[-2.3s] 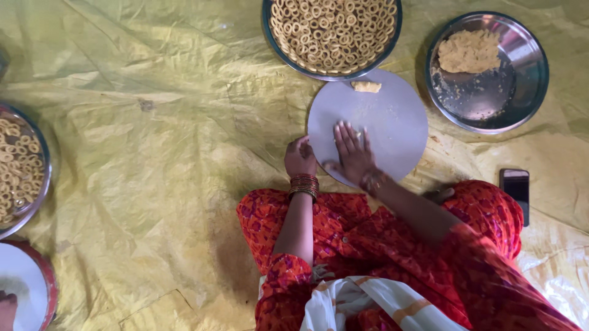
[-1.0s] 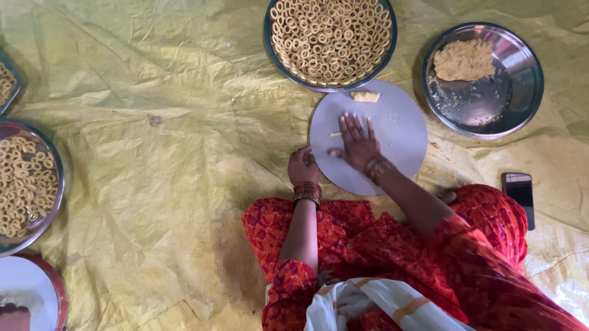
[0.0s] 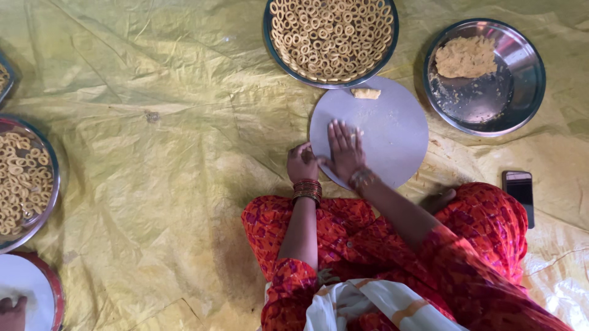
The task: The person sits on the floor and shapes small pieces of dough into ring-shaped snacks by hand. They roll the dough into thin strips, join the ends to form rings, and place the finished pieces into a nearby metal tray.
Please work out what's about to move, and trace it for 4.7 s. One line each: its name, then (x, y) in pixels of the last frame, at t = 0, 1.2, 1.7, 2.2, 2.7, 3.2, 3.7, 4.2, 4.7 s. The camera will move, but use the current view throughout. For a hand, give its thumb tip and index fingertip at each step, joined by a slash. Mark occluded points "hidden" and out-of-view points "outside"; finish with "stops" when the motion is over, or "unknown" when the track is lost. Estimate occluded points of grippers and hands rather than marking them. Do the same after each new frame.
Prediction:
thin dough strip shaped into a ring: hidden (346, 131) (350, 130) (349, 140) (350, 150) (353, 155) (354, 153) (352, 134) (373, 154)
right hand: (315, 158)/(331, 123) (335, 139)/(362, 112) (341, 138)/(366, 112) (342, 157)/(364, 128) (341, 178)/(364, 148) (347, 187)/(368, 153) (350, 186)/(369, 154) (341, 147)/(365, 119) (322, 162)/(337, 130)

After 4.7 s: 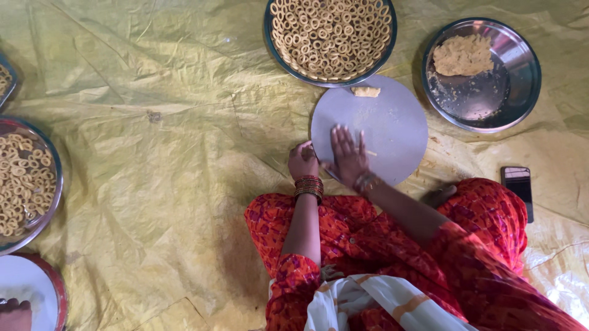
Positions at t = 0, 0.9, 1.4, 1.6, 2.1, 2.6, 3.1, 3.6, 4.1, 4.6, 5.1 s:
thin dough strip shaped into a ring: (370, 153) (363, 156) (343, 134) (354, 153) (355, 144) (342, 134) (348, 156) (347, 168) (342, 170) (341, 171) (336, 174)
left hand: (308, 151)/(309, 143) (309, 149)/(309, 143) (308, 149)/(308, 144) (309, 148)/(309, 143) (308, 149)/(308, 144) (307, 150)/(307, 144) (306, 149)/(304, 144) (323, 153)/(319, 145) (329, 171)/(326, 168) (335, 172)/(335, 167) (333, 170)/(331, 159)
right hand: (320, 162)/(334, 129) (324, 180)/(335, 144) (326, 146)/(347, 115) (327, 183)/(343, 150) (328, 165)/(347, 133) (330, 143)/(352, 113) (346, 181)/(363, 148) (352, 201)/(361, 167) (353, 179)/(353, 165) (350, 177)/(347, 170) (341, 183)/(338, 173)

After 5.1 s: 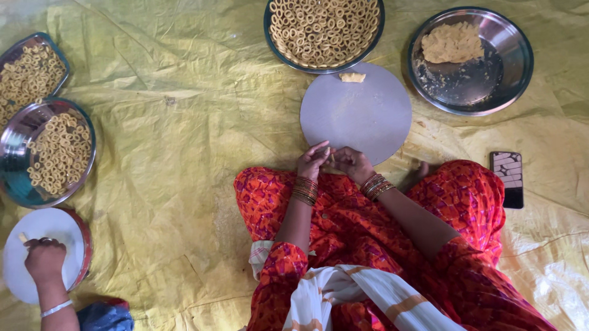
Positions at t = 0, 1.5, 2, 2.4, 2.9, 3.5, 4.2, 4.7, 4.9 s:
thin dough strip shaped into a ring: (331, 155) (337, 152) (338, 152) (337, 155) (359, 137) (338, 155) (340, 96) hidden hidden
right hand: (335, 164)/(334, 155) (343, 154)/(343, 151) (349, 149)/(347, 146) (344, 157)/(341, 147) (362, 139)/(358, 126) (346, 153)/(339, 152) (341, 97)/(337, 93) (350, 142)/(365, 139) (358, 144)/(360, 142)

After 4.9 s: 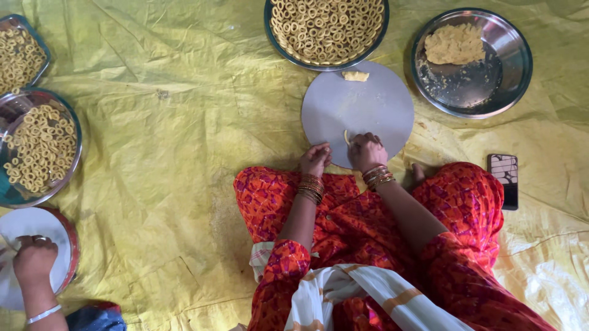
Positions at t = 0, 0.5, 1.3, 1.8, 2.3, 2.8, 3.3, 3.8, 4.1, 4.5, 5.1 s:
short dough strip shaped into a ring: (347, 138) (346, 152) (339, 150) (337, 151) (343, 154) (340, 151) (344, 150) (344, 157) (352, 121) hidden hidden
left hand: (329, 145)/(329, 140) (340, 159)/(341, 149) (331, 151)/(331, 142) (333, 154)/(334, 145) (336, 154)/(337, 147) (334, 151)/(335, 141) (335, 151)/(336, 140) (335, 155)/(336, 145) (335, 159)/(335, 150) (342, 162)/(340, 152) (332, 151)/(332, 145)
right hand: (354, 146)/(355, 143) (359, 147)/(354, 145) (347, 154)/(346, 153) (343, 154)/(343, 148) (346, 152)/(346, 146) (348, 154)/(342, 149) (350, 153)/(347, 147) (349, 155)/(345, 151) (351, 109)/(348, 107) (373, 52)/(371, 50) (353, 89)/(353, 70)

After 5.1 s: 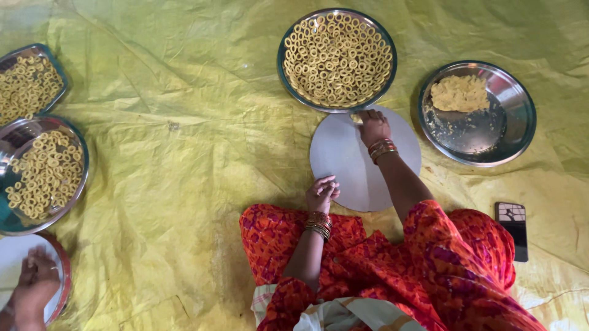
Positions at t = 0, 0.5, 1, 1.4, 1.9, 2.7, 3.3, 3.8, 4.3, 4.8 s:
thick dough piece: (359, 118) (355, 173) (355, 176) (355, 178) (359, 173) (367, 163) (366, 148) (369, 128) (379, 161) (364, 168)
left hand: (334, 182)/(333, 175) (328, 174)/(329, 172) (326, 174)/(328, 174) (317, 169)/(313, 164) (310, 151)/(303, 147) (316, 153)/(312, 148) (319, 151)/(317, 146) (320, 153)/(318, 149) (319, 155)/(318, 149) (314, 153)/(312, 149)
right hand: (357, 123)/(357, 106) (341, 180)/(365, 158) (359, 123)/(394, 111) (364, 184)/(354, 179) (343, 165)/(367, 144) (332, 184)/(362, 157) (352, 153)/(388, 138) (371, 119)/(407, 102) (331, 155)/(362, 130) (315, 185)/(341, 157)

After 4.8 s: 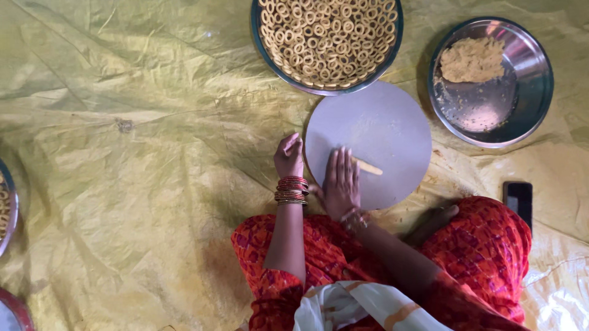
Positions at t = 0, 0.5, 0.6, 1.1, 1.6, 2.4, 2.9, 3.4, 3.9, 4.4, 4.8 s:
thick dough piece: (364, 165) (390, 140) (381, 148) (354, 157) (353, 157) (327, 148) (340, 143) (373, 159) (379, 155) (380, 141) (356, 165)
short dough roll: hidden hidden hidden hidden hidden (371, 100) (385, 111) (385, 111) (385, 111) (384, 109) (399, 96)
left hand: (300, 141)/(296, 136) (302, 140)/(300, 134) (302, 139)/(300, 134) (316, 139)/(311, 130) (345, 159)/(349, 152) (322, 139)/(322, 128) (325, 148)/(322, 130) (310, 158)/(303, 150) (296, 146)/(291, 141) stops
right hand: (309, 186)/(338, 152) (344, 96)/(385, 78) (329, 125)/(363, 101) (360, 168)/(365, 154) (356, 166)/(354, 150) (373, 103)/(371, 83) (352, 149)/(348, 137) (333, 185)/(352, 146) (327, 159)/(354, 126) (326, 128)/(359, 98) (369, 141)/(385, 118)

